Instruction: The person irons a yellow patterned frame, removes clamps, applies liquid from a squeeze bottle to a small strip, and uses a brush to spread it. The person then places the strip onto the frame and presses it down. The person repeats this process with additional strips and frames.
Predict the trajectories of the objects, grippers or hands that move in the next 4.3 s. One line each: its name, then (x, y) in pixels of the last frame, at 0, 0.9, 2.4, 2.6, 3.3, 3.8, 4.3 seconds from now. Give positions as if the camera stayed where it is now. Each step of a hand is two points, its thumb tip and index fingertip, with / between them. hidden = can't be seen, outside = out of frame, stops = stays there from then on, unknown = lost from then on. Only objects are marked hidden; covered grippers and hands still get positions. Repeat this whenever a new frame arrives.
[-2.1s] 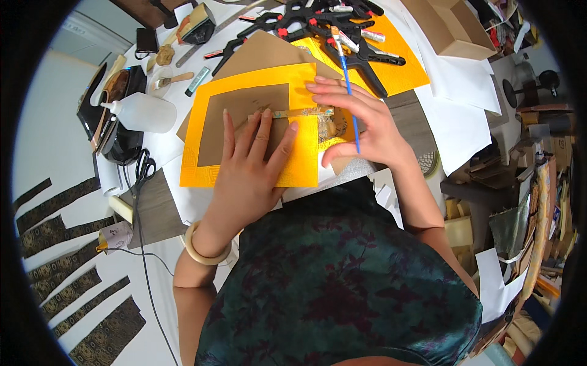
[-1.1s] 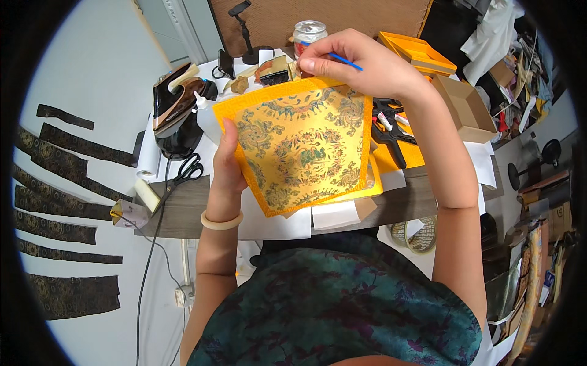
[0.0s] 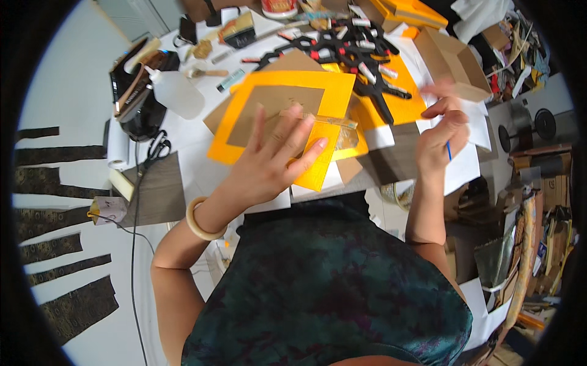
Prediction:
yellow-bordered brocade panel with brown back: (283, 124) (290, 133) stops
narrow patterned fabric strip: (328, 120) (320, 138) stops
thin blue paintbrush: (449, 148) (369, 139) stops
left hand: (293, 159)/(315, 138) (295, 133)/(288, 132) (288, 134)/(286, 131) (287, 133)/(284, 130) (287, 132)/(284, 128) (329, 168)/(331, 140) (332, 175)/(330, 140)
right hand: (450, 109)/(420, 106) (345, 150)/(346, 152) (346, 147)/(348, 151) stops

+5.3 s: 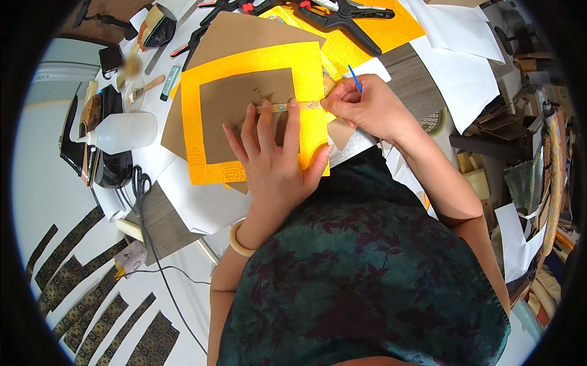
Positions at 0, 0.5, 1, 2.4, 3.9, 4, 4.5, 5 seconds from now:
yellow-bordered brocade panel with brown back: (253, 113) (253, 113) (234, 105) (174, 61) (183, 66) (183, 67) (199, 70) (199, 79)
narrow patterned fabric strip: (298, 106) (299, 105) (279, 79) (72, 210) hidden (79, 208) (89, 184) (101, 171)
thin blue paintbrush: (356, 81) (356, 81) (411, 60) outside (338, 4) (336, 5) (343, 6) (326, 7)
left hand: (321, 146)/(294, 105) (330, 165)/(287, 106) (277, 167)/(259, 95) (82, 213)/(79, 164) (73, 220)/(79, 165) (80, 212)/(81, 164) (106, 180)/(104, 146) (121, 162)/(124, 135)
right hand: (322, 106)/(333, 113) (318, 105)/(331, 114) (353, 62)/(350, 42) (281, 3)/outside (283, 9)/outside (284, 10)/outside (279, 16)/(261, 5) (266, 21)/(255, 15)

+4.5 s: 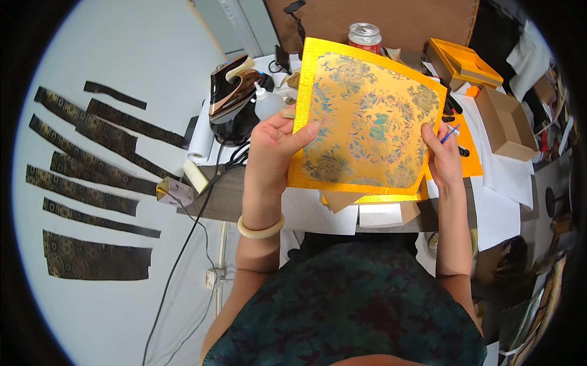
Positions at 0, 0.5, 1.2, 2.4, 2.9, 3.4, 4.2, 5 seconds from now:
yellow-bordered brocade panel with brown back: (369, 124) (359, 128) (360, 130) (373, 159) (373, 172) (372, 171) (389, 155) (517, 132)
narrow patterned fabric strip: (289, 113) (283, 116) (281, 118) (363, 206) (369, 202) (363, 211) (386, 184) (516, 141)
thin blue paintbrush: (448, 135) (440, 133) (443, 135) hidden (467, 161) (431, 204) (450, 200) hidden
left hand: (312, 123)/(317, 109) (308, 125)/(316, 116) (316, 131)/(327, 118) (359, 196)/(379, 171) (362, 217)/(375, 176) (367, 201)/(375, 181) (343, 178)/(348, 157) (296, 183)/(301, 184)
right hand: (422, 126)/(414, 114) (415, 124)/(407, 117) (418, 127)/(408, 115) (425, 105)/(418, 116) (445, 152)/(438, 158) (407, 205)/(408, 213) (431, 195)/(430, 203) (531, 161)/(527, 166)

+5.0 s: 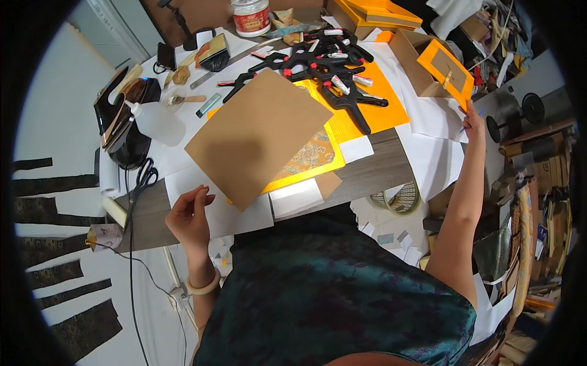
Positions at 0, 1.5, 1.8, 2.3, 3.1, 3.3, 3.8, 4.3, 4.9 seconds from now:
thin blue paintbrush: hidden (494, 216) (466, 209) (465, 212) (427, 204) (407, 200) (299, 179) (205, 174) (156, 201)
large brown cardboard sheet: (257, 135) (520, 191) (489, 200) (488, 201) hidden hidden hidden hidden hidden
shallow yellow brocade box lid: (303, 151) (303, 151) (303, 151) (303, 151) (303, 151) (303, 151) (303, 151) (268, 139) (231, 149)
left hand: (197, 191)/(203, 190) (265, 159)/(274, 157) (225, 150)/(231, 145) (237, 135)/(240, 131) (192, 156)/(197, 162) (177, 165)/(191, 185) (312, 174)/(327, 169) (196, 157)/(215, 152) (150, 193)/(162, 170)
right hand: (468, 99)/(464, 104) (493, 208)/(496, 212) (470, 211)/(475, 211) (468, 213)/(477, 213) (479, 203)/(475, 212) (481, 204)/(471, 205) (322, 207)/(316, 196) (317, 132)/(329, 123) (303, 118)/(288, 112)

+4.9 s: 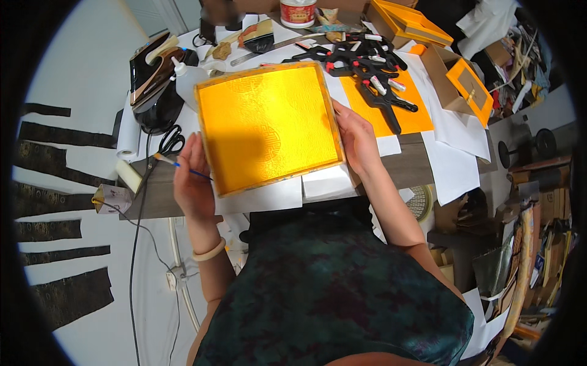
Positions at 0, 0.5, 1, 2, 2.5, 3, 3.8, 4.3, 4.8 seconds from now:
thin blue paintbrush: (182, 167) (204, 163) (206, 178) (195, 129) (288, 174) (336, 175) (231, 64) (236, 60) (236, 60)
shallow yellow brocade box lid: (270, 126) (277, 139) (273, 160) (278, 140) (278, 140) (278, 140) (278, 140) (280, 141) (273, 142)
brown cardboard offcut: hidden (285, 82) (280, 95) (463, 215) hidden hidden hidden hidden hidden
brown cardboard offcut: (355, 167) (355, 167) (355, 167) (355, 167) (355, 167) (355, 167) (352, 160) (349, 156) (477, 186)
large white paper sheet: (455, 167) (455, 167) (455, 167) (455, 167) (436, 164) (439, 171) stops
left hand: (178, 157)/(193, 137) (210, 154)/(214, 159) (216, 170)/(213, 181) (219, 118)/(213, 112) (299, 148)/(299, 137) (331, 196)/(329, 165) (207, 187)/(208, 181) (226, 160)/(218, 154) (213, 153)/(207, 150)
right hand: (346, 107)/(330, 100) (320, 86)/(319, 81) (296, 89)/(284, 79) (451, 216)/(456, 221) (464, 189)/(469, 184) (353, 193)/(350, 187) (243, 61)/(245, 58) (355, 153)/(364, 138) (455, 200)/(456, 203)

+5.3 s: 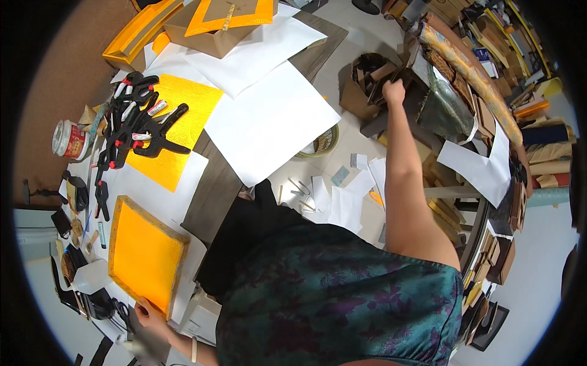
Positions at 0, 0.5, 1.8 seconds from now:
large white paper sheet: (268, 124) (268, 124) (304, 106)
right hand: (386, 81)/(397, 84) (325, 142)/(324, 142) (322, 141)/(302, 132)

